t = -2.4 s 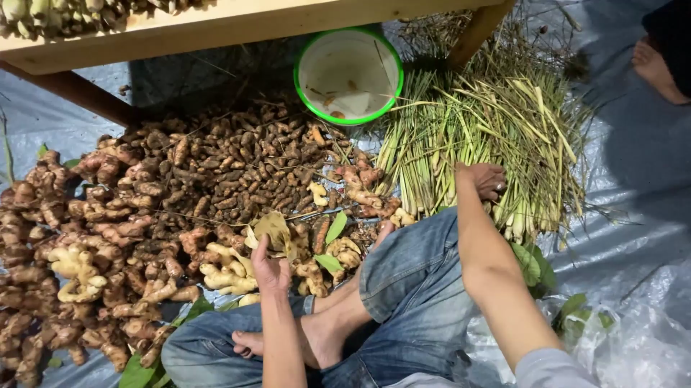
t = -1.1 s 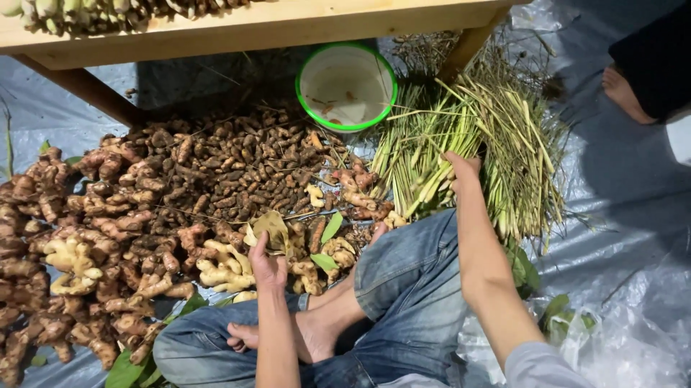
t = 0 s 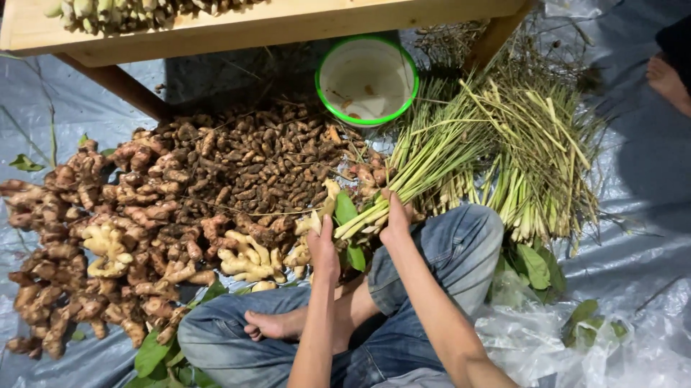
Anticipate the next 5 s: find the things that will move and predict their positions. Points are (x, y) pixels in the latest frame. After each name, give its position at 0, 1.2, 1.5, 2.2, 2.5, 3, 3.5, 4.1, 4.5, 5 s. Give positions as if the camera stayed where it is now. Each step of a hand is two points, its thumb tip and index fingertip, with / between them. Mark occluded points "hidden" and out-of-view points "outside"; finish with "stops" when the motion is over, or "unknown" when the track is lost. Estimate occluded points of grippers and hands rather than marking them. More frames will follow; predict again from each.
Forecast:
stained beige wiping cloth: (322, 210) (279, 283) (281, 262) (280, 258) (277, 257) (269, 259) (273, 256) (266, 253) (303, 261) (325, 222)
bunch of lemongrass stalks: (421, 172) (140, 218) (224, 189) (255, 185) (276, 189) stops
single lemongrass stalk: hidden hidden hidden hidden hidden hidden (310, 153) (348, 171) (350, 179) (350, 179)
left hand: (324, 222)/(323, 221) (260, 255)/(264, 257) (256, 254)/(261, 251) (265, 253)/(267, 252) (253, 249)/(262, 246) (244, 253)/(252, 247) (251, 252)/(256, 250) (226, 259)/(247, 244) (269, 256)/(286, 247) (311, 232)/(321, 230)
right hand: (387, 194)/(401, 195) (265, 273)/(249, 233) (292, 247)/(289, 226) (312, 219)/(305, 199) (348, 221)/(348, 204) (356, 223)/(358, 219) (367, 193)/(360, 181) (357, 223)/(355, 214) (368, 237)/(362, 228) (342, 259)/(340, 253)

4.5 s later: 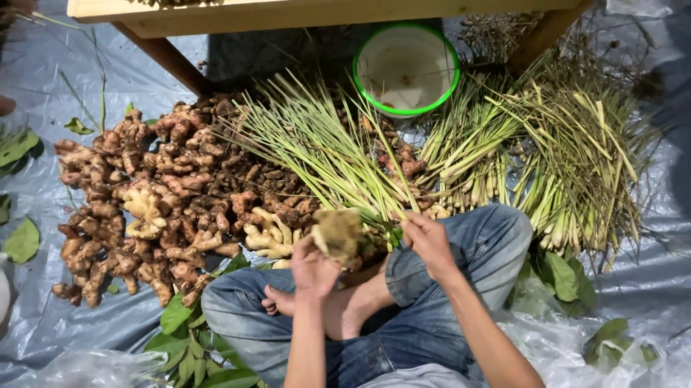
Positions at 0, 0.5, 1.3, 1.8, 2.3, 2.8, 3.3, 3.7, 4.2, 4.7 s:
stained beige wiping cloth: (339, 235) (362, 203) (308, 199) (245, 196) (182, 215) (328, 216) (346, 203) (347, 210) (360, 219) (356, 210)
single lemongrass stalk: hidden (340, 190) (314, 217) (313, 222) (351, 223) (334, 135) (291, 182) (288, 179) (287, 154) (281, 146)
left hand: (308, 226)/(325, 220) (348, 211)/(357, 210) (282, 194)/(298, 198) (219, 192)/(234, 182) (167, 229)/(172, 208) (274, 216)/(298, 221) (340, 204)/(342, 191) (338, 209)/(341, 203) (350, 221)/(358, 222) (349, 224)/(359, 226)
right hand: (405, 220)/(399, 212) (376, 238)/(375, 233) (383, 258)/(380, 269) (416, 252)/(417, 264) (484, 244)/(476, 247) (424, 208)/(419, 202) (370, 233)/(370, 236) (376, 237)/(380, 259) (370, 233)/(378, 265) (369, 227)/(377, 242)

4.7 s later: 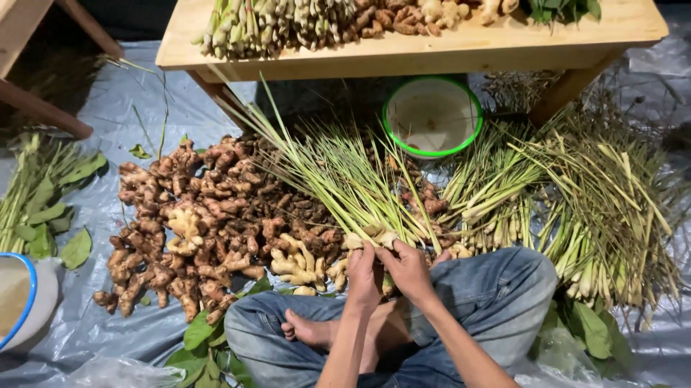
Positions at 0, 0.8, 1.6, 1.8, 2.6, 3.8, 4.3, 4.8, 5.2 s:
stained beige wiping cloth: (370, 237) (373, 240) (288, 227) (274, 226) (267, 215) (320, 204) (318, 219) (351, 230) (350, 231)
single lemongrass stalk: (304, 175) (316, 193) (354, 245) (372, 243) (545, 53) outside hidden hidden hidden
left hand: (363, 250)/(373, 253) (354, 228)/(369, 230) (269, 221)/(284, 221) (250, 223)/(263, 223) (258, 216)/(269, 208) (309, 204)/(327, 188) (319, 227)/(323, 208) (357, 248)/(354, 226) (334, 245)/(345, 230)
right hand: (379, 250)/(386, 265) (381, 265)/(386, 280) (459, 275)/(451, 270) (488, 262)/(481, 251) (543, 131)/(524, 134) outside (372, 79)/(363, 74) (361, 251)/(360, 228) (368, 256)/(362, 251)

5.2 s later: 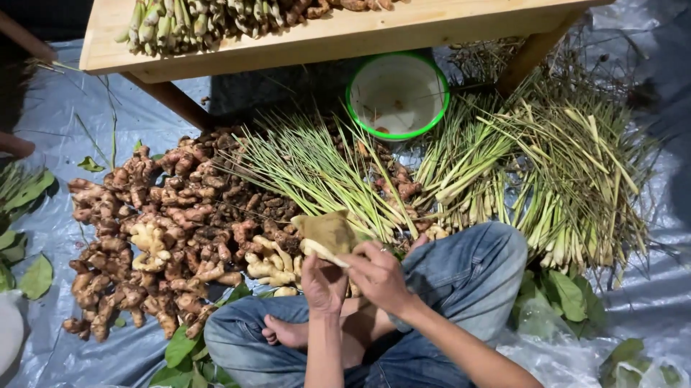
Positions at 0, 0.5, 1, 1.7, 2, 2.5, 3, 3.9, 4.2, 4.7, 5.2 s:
stained beige wiping cloth: (325, 237) (309, 258) (295, 246) (314, 252) (340, 243) (347, 248) (347, 249) (353, 243) (350, 252) (332, 254) (322, 261)
single lemongrass stalk: hidden hidden hidden (307, 164) (272, 229) (284, 209) (280, 210) (287, 195) (261, 214) (255, 214) (250, 234)
left hand: (309, 252)/(320, 234) (282, 255)/(295, 239) (266, 247)/(278, 226) (290, 243)/(303, 226) (317, 242)/(329, 232) (328, 243)/(348, 245) (324, 233)/(343, 235) (351, 247)/(345, 237) (327, 239)/(340, 238) (301, 237)/(326, 244) (273, 241)/(305, 246)
right hand: (345, 263)/(339, 258) (379, 212)/(376, 216) (372, 228)/(379, 228) (347, 222)/(345, 221) (342, 249)/(338, 243) (352, 264)/(357, 260) (354, 267)/(358, 271) (354, 264)/(357, 260) (358, 270)/(373, 283) (341, 277)/(358, 294) (339, 285)/(352, 299)

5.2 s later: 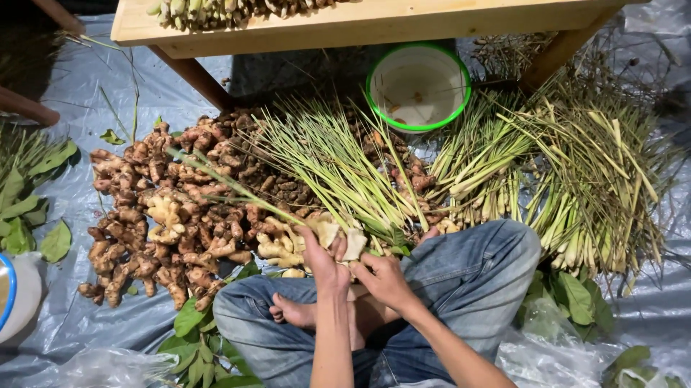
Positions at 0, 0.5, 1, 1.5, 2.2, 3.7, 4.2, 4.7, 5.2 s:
stained beige wiping cloth: (338, 239) (285, 232) (253, 228) (243, 229) (239, 217) (329, 213) (331, 214) (328, 209) (330, 216)
single lemongrass stalk: (270, 208) (271, 236) (308, 250) (359, 243) outside outside outside hidden hidden
left hand: (292, 216)/(323, 223) (247, 225)/(266, 219) (206, 229)/(228, 227) (193, 235)/(198, 221) (198, 212)/(221, 207) (315, 211)/(334, 200) (318, 212)/(334, 200) (311, 208)/(324, 197) (302, 214)/(317, 206)
right hand: (352, 265)/(364, 280) (374, 277)/(383, 292) (413, 277)/(428, 292) (462, 252)/(461, 261) (553, 78)/(539, 91) outside outside (354, 86)/(346, 86) (389, 241)/(386, 237)

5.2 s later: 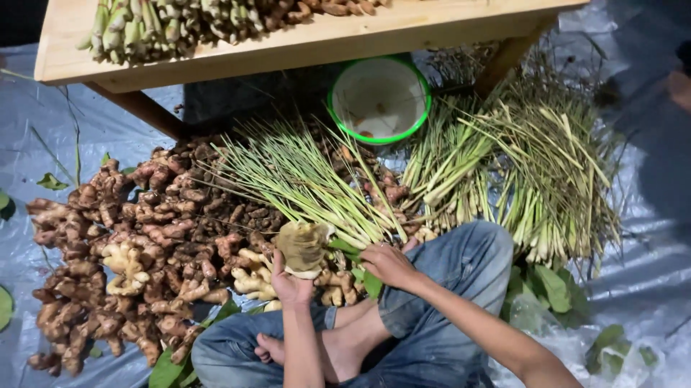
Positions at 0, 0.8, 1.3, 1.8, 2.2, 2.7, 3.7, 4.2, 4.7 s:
stained beige wiping cloth: (302, 247) (300, 257) (296, 258) (299, 258) (296, 261) (296, 261) (299, 262) (299, 265) (308, 268)
sprig of green leaves: (360, 267) (359, 269) (384, 219) (461, 374) outside hidden hidden hidden hidden
left hand: (272, 249)/(287, 237) (271, 260)/(284, 245) (267, 261)/(279, 245) (270, 262)/(282, 246) (272, 263)/(283, 248) (269, 263)/(280, 248) (271, 262)/(283, 249) (271, 264)/(283, 250) (273, 272)/(297, 251)
right hand: (365, 265)/(362, 261) (365, 261)/(370, 258) (395, 240)/(397, 240) (409, 291)/(407, 291) outside/(470, 386) (371, 232)/(366, 230) (378, 239)/(382, 230) (378, 240)/(383, 236) (422, 232)/(416, 224)

